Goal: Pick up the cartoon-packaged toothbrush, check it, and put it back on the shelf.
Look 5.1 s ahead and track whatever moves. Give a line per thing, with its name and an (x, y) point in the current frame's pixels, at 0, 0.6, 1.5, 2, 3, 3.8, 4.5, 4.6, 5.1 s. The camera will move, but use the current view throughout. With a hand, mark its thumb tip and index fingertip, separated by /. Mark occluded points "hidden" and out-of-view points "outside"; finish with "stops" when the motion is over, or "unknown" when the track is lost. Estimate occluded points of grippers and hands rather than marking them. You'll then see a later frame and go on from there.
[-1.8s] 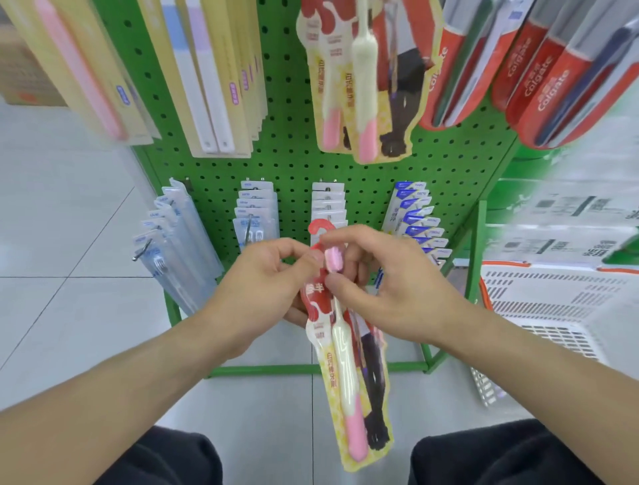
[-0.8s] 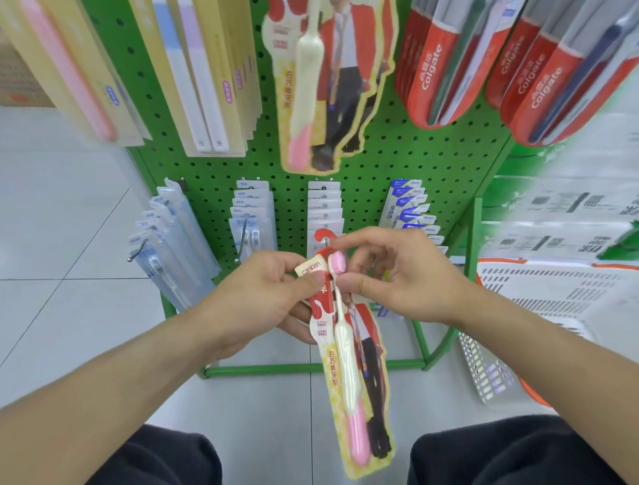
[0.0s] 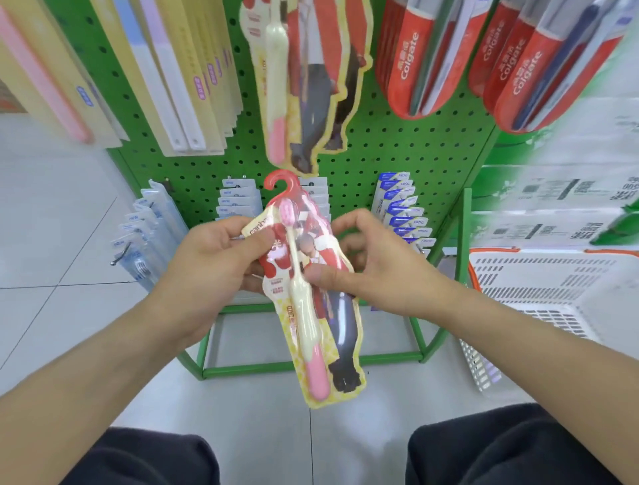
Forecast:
cartoon-packaged pink and cream toothbrush: (312, 295) (314, 307) (277, 285) (261, 273) (255, 290) (276, 309) (283, 353) (283, 355) (274, 374)
left hand: (272, 236)/(284, 243) (285, 267)/(286, 264) (263, 305)/(261, 290) (286, 333)/(264, 288) (265, 337)/(273, 299) (269, 333)/(281, 315) (276, 349)/(282, 326) (275, 350)/(281, 327) (291, 341)/(279, 297)
right hand: (305, 279)/(326, 245) (294, 288)/(307, 297) (294, 342)/(288, 303) (298, 336)/(286, 300) (274, 357)/(279, 309) (278, 300)/(298, 266) (286, 304)/(310, 275) (287, 300)/(314, 274) (265, 297)/(299, 299)

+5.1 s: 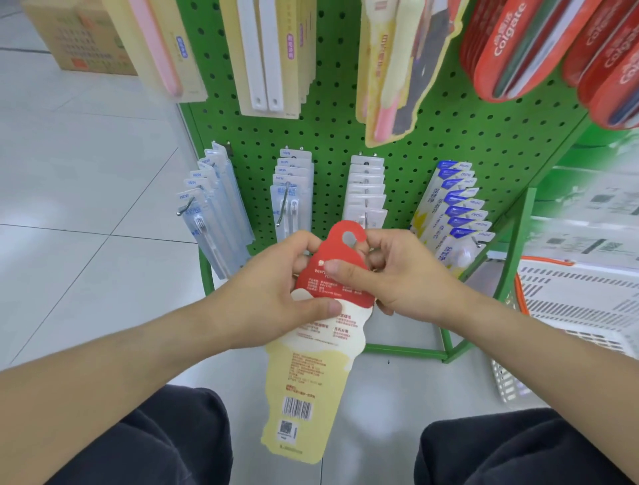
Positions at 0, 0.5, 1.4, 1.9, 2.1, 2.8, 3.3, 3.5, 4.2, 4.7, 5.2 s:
cartoon-packaged pink and cream toothbrush: (321, 338) (314, 337) (335, 270) (324, 221) (351, 218) (415, 14) (405, 22) (405, 18) (386, 14) (403, 6) outside
cartoon-packaged pink and cream toothbrush: hidden hidden hidden hidden hidden hidden hidden hidden outside outside (514, 159)
left hand: (341, 309)/(334, 266) (345, 300)/(339, 261) (362, 288)/(341, 228) (320, 235)/(340, 226) (351, 204)/(358, 177) (377, 165)/(377, 155) (390, 141)/(379, 129) (377, 108)/(372, 105) (361, 105)/(354, 105) (347, 105)/(355, 108) (427, 168)/(439, 133)
right hand: (323, 263)/(350, 272) (358, 223)/(357, 271) (361, 216)/(370, 247) (359, 245)/(377, 246) (336, 281)/(335, 264) (427, 98)/(440, 89) (414, 114)/(416, 109) (440, 94)/(449, 102) outside outside (587, 132)/(565, 143)

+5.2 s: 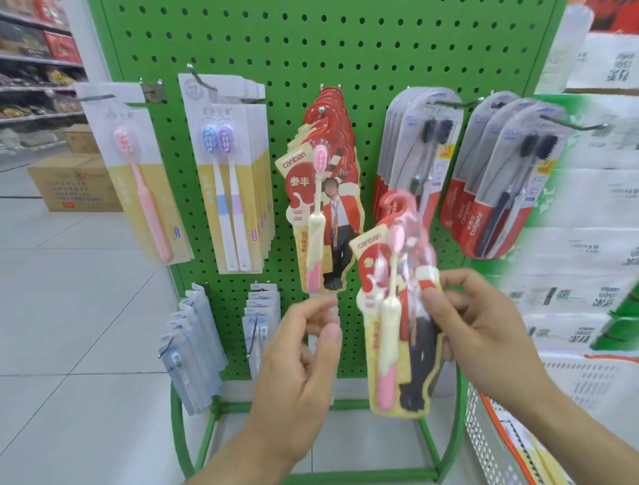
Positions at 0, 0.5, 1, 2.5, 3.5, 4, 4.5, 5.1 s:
cartoon-packaged pink and cream toothbrush: (399, 305) (333, 425) (342, 447) (328, 435) (314, 387) (304, 362) (291, 351) (294, 358)
left hand: (337, 327)/(344, 300) (319, 373)/(320, 378) (326, 379)/(327, 393) (295, 361)/(305, 376) (275, 350)/(287, 351) (258, 333)/(269, 340) (242, 318)/(255, 326) (274, 334)/(249, 325)
right hand: (430, 290)/(426, 292) (345, 353)/(343, 366) (331, 346)/(338, 330) (308, 368)/(304, 342) (309, 385)/(313, 378) (319, 388)/(323, 383) (317, 408)/(326, 347) (327, 387)/(341, 397)

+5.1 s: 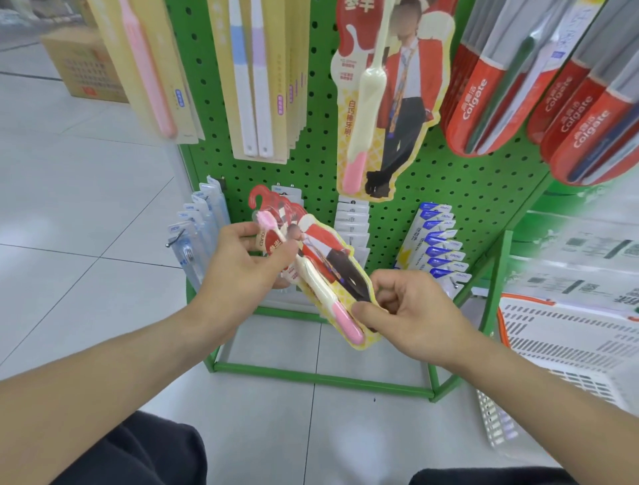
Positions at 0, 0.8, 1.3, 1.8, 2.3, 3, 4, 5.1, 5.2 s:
cartoon-packaged pink and cream toothbrush: (315, 268) (288, 281) (311, 307) (319, 330) (320, 389) (314, 329) (358, 236) (366, 78) (365, 78)
left hand: (294, 239)/(266, 226) (287, 274)/(307, 274) (302, 299)/(307, 275) (305, 293)/(322, 293) (324, 352)/(335, 356) (344, 326)/(320, 252) (345, 292)/(352, 265) (354, 209)/(335, 180) (355, 211)/(336, 180)
right hand: (349, 304)/(363, 316) (302, 349)/(294, 286) (312, 361)/(332, 242) (325, 347)/(336, 281) (336, 291)/(355, 302) (378, 264)/(370, 281) (413, 255)/(420, 222) (377, 208)/(394, 166) (379, 208)/(391, 167)

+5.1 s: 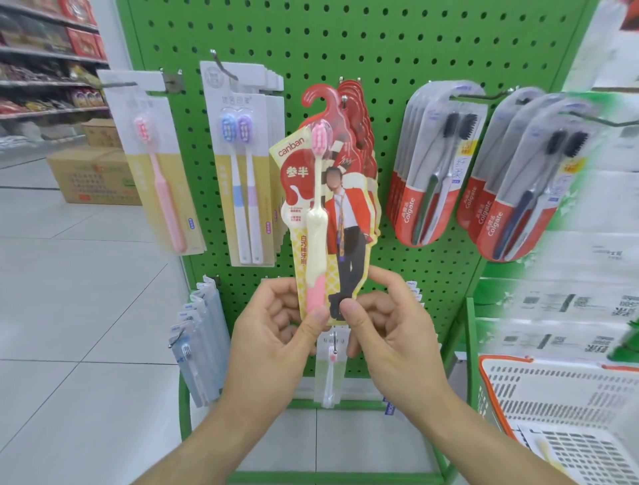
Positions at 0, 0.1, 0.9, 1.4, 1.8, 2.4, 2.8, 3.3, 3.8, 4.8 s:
cartoon-packaged pink and cream toothbrush: (327, 215) (327, 215) (335, 220) (322, 211) (322, 210) (337, 209) (337, 209) (342, 213) stops
cartoon-packaged pink and cream toothbrush: hidden hidden hidden hidden (368, 163) (423, 183) (418, 229) (384, 355) (349, 463) (344, 430)
left hand: (328, 308)/(313, 285) (330, 308)/(313, 285) (328, 305)/(317, 286) (302, 282)/(291, 265) (306, 277)/(292, 262) (322, 285)/(305, 244) (327, 281)/(307, 245) (330, 308)/(331, 297) (337, 391)/(335, 403) (320, 354)/(330, 364)
right hand: (346, 304)/(354, 271) (347, 304)/(352, 272) (348, 307)/(354, 305) (392, 101)/(386, 92) (352, 92)/(351, 86) (444, 50)/(422, 66) (450, 101)/(428, 109) (402, 264)/(393, 270) (346, 357)/(355, 345) (333, 366)/(329, 338)

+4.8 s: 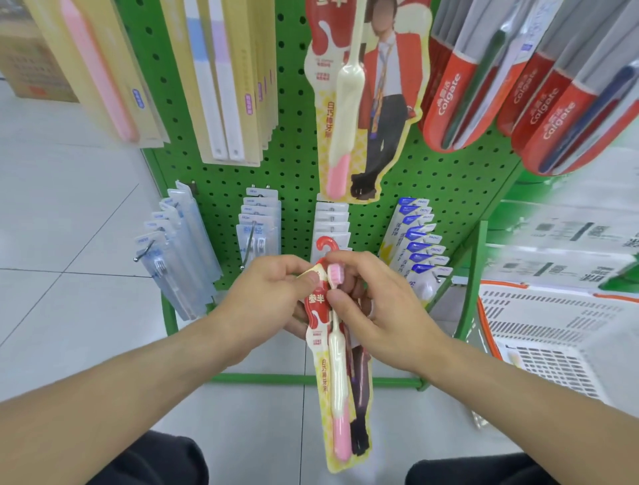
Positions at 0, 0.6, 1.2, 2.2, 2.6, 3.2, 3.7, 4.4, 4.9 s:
cartoon-packaged pink and cream toothbrush: (339, 355) (358, 373) (354, 340) (311, 293) (311, 302) (296, 286) (292, 300) (314, 327) (320, 354)
left hand: (315, 276)/(327, 287) (341, 301)/(346, 309) (318, 276)/(330, 288) (261, 246)/(275, 257) (282, 256)/(270, 249) (292, 292)/(273, 241) (294, 312)/(296, 284) (298, 339)/(317, 313) (323, 347)/(324, 318)
right hand: (330, 289)/(327, 258) (356, 275)/(365, 285) (333, 303)/(347, 274) (333, 354)/(372, 314) (339, 356)/(338, 351) (330, 345)/(306, 308) (318, 390)/(316, 289) (319, 350)/(340, 312) (315, 334)/(322, 325)

